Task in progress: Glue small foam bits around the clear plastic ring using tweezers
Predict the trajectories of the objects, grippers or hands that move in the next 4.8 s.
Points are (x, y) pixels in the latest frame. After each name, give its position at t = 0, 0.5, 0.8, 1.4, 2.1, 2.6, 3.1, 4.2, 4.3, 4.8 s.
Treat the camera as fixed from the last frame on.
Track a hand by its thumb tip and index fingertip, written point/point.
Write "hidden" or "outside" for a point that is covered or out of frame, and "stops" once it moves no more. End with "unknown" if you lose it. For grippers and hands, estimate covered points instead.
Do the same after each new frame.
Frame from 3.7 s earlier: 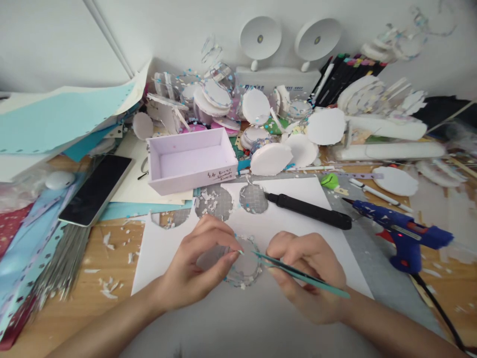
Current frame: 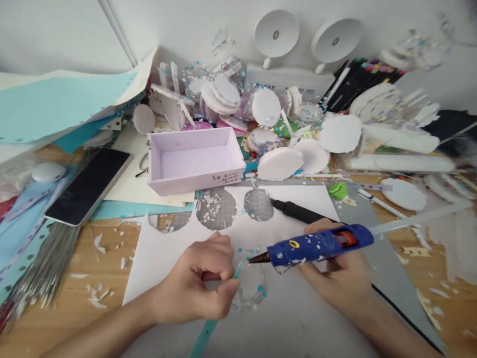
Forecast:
teal tweezers: (218, 314) (218, 317) (217, 320) (217, 320) (211, 325) (212, 350) outside (347, 291) (338, 294) (316, 293)
clear plastic ring decorated with foam bits: (247, 279) (247, 279) (247, 279) (247, 279) (247, 279) (247, 279) (247, 279) (236, 259) stops
blue hot glue gun: (317, 246) (325, 250) (324, 251) (322, 251) (335, 247) (411, 232) (409, 236) stops
small white foam bit: (245, 262) (247, 265) (245, 267) (244, 267) (242, 263) hidden hidden (272, 255) (266, 265) (252, 271)
left hand: (236, 280)/(205, 287) (234, 285)/(207, 290) (234, 286)/(208, 291) (233, 287)/(208, 291) (233, 284)/(203, 291) (239, 282)/(224, 320) (248, 291)/(248, 338) (247, 279)/(249, 232) (245, 277)/(246, 231) (246, 278)/(246, 237)
right hand: (297, 253)/(306, 246) (295, 250)/(307, 243) (296, 253)/(308, 245) (295, 251)/(306, 245) (305, 243)/(322, 235) (387, 244)/(406, 249) (365, 343)/(387, 345) (321, 265)/(337, 277) (314, 268)/(326, 278) (293, 271)/(305, 280)

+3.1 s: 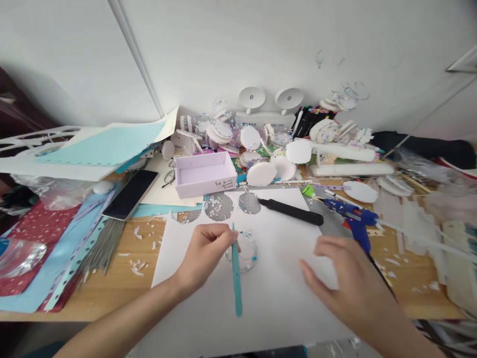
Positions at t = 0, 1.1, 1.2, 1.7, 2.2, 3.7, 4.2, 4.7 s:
teal tweezers: (236, 271) (290, 230) (287, 234) (277, 237) (277, 239) (284, 249) (282, 242) (282, 243)
clear plastic ring decorated with foam bits: (242, 251) (233, 234) (234, 235) (234, 237) (234, 237) (239, 241) (242, 240) (243, 242)
small white foam bit: hidden (252, 220) (250, 227) (242, 233) (241, 234) hidden hidden hidden
left hand: (237, 234)/(238, 257) (241, 245)/(240, 213) (239, 244)/(239, 213) (240, 246)/(239, 217) (243, 247)/(239, 218) (242, 257)/(244, 214) (227, 235)/(237, 239) (224, 234)/(239, 237)
right hand: (307, 263)/(314, 257) (279, 221)/(285, 224) (276, 224)/(282, 227) (266, 229)/(272, 232) (264, 230)/(271, 234) (258, 238)/(251, 239) (258, 234)/(250, 234) (257, 235)/(251, 236)

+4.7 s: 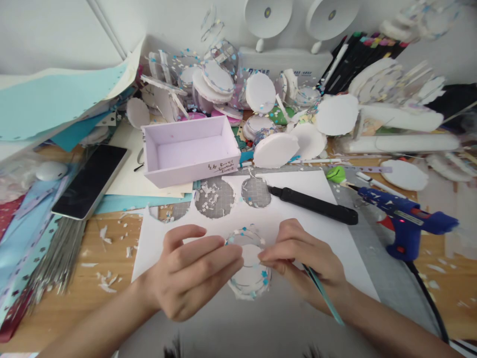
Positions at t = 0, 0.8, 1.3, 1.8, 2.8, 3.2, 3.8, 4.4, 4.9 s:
teal tweezers: (315, 281) (318, 278) (311, 274) (309, 280) (309, 276) (301, 276) (342, 243) (305, 226) (303, 235)
clear plastic ring decorated with foam bits: (247, 263) (246, 257) (246, 259) (244, 254) (240, 254) (240, 255) (235, 246) (230, 248) (234, 245)
left hand: (218, 255)/(242, 263) (231, 256)/(241, 247) (231, 261)/(241, 258) (244, 271)/(251, 268) (253, 280)/(256, 228) (256, 278)/(258, 230) (244, 274)/(245, 221) (236, 267)/(239, 221) (245, 284)/(243, 215)
right hand: (269, 255)/(261, 262) (268, 254)/(263, 258) (266, 255)/(260, 259) (263, 260)/(258, 264) (260, 265)/(256, 270) (253, 266)/(249, 270) (333, 218)/(305, 210) (281, 217)/(284, 217) (279, 226)/(288, 228)

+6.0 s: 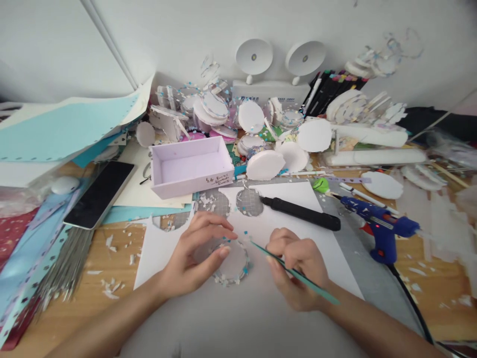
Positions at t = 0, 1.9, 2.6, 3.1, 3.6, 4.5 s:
teal tweezers: (294, 272) (309, 280) outside outside (190, 292) (202, 302)
blue hot glue gun: (380, 219) (380, 219) (380, 219) (380, 219) (358, 225) (305, 241)
small white foam bit: (240, 242) (263, 237) hidden hidden hidden (229, 252)
left hand: (228, 248)/(238, 241) outside (268, 350)/outside (210, 340)/outside (200, 249)/(203, 277) (221, 268)/(213, 303)
right hand: (270, 257)/(292, 273) (281, 260)/(304, 276) outside unknown

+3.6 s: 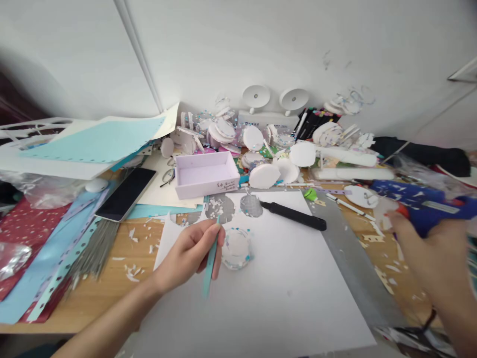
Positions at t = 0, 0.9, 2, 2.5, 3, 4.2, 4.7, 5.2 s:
teal tweezers: (212, 257) (220, 267) (219, 268) (216, 279) (221, 292) (293, 237) (292, 246) (292, 263)
blue hot glue gun: (339, 224) (297, 229) (296, 228) (377, 226) (363, 230) stops
small white foam bit: hidden (239, 234) (240, 236) (236, 238) hidden (254, 238) (250, 244) (249, 244)
left hand: (220, 226)/(220, 249) (235, 242)/(227, 272) (237, 243)/(226, 273) (237, 246)/(222, 280) (233, 246)/(229, 283) (246, 262)/(247, 227) (248, 269)/(241, 230) (248, 270)/(240, 231)

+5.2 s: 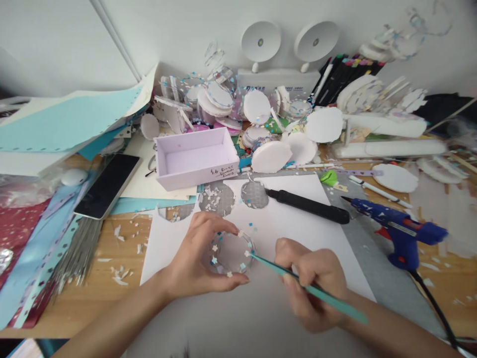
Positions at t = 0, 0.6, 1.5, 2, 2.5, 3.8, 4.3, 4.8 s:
teal tweezers: (307, 286) (318, 274) (294, 235) (294, 253) (295, 260) (294, 209) (294, 212) (295, 217)
clear plastic ring decorated with foam bits: (232, 253) (230, 265) (234, 287) (226, 258) (225, 261) (237, 256) stops
left hand: (247, 282)/(237, 234) (236, 279)/(238, 238) (229, 285)/(242, 249) (239, 278)/(231, 240) (240, 279)/(231, 243) unknown
right hand: (282, 274)/(306, 293) (312, 271)/(307, 271) (293, 236)/(290, 234) (288, 251)/(288, 252) (280, 260)/(282, 259) (291, 206)/(293, 207) (289, 208)/(291, 209) (295, 212)/(295, 219)

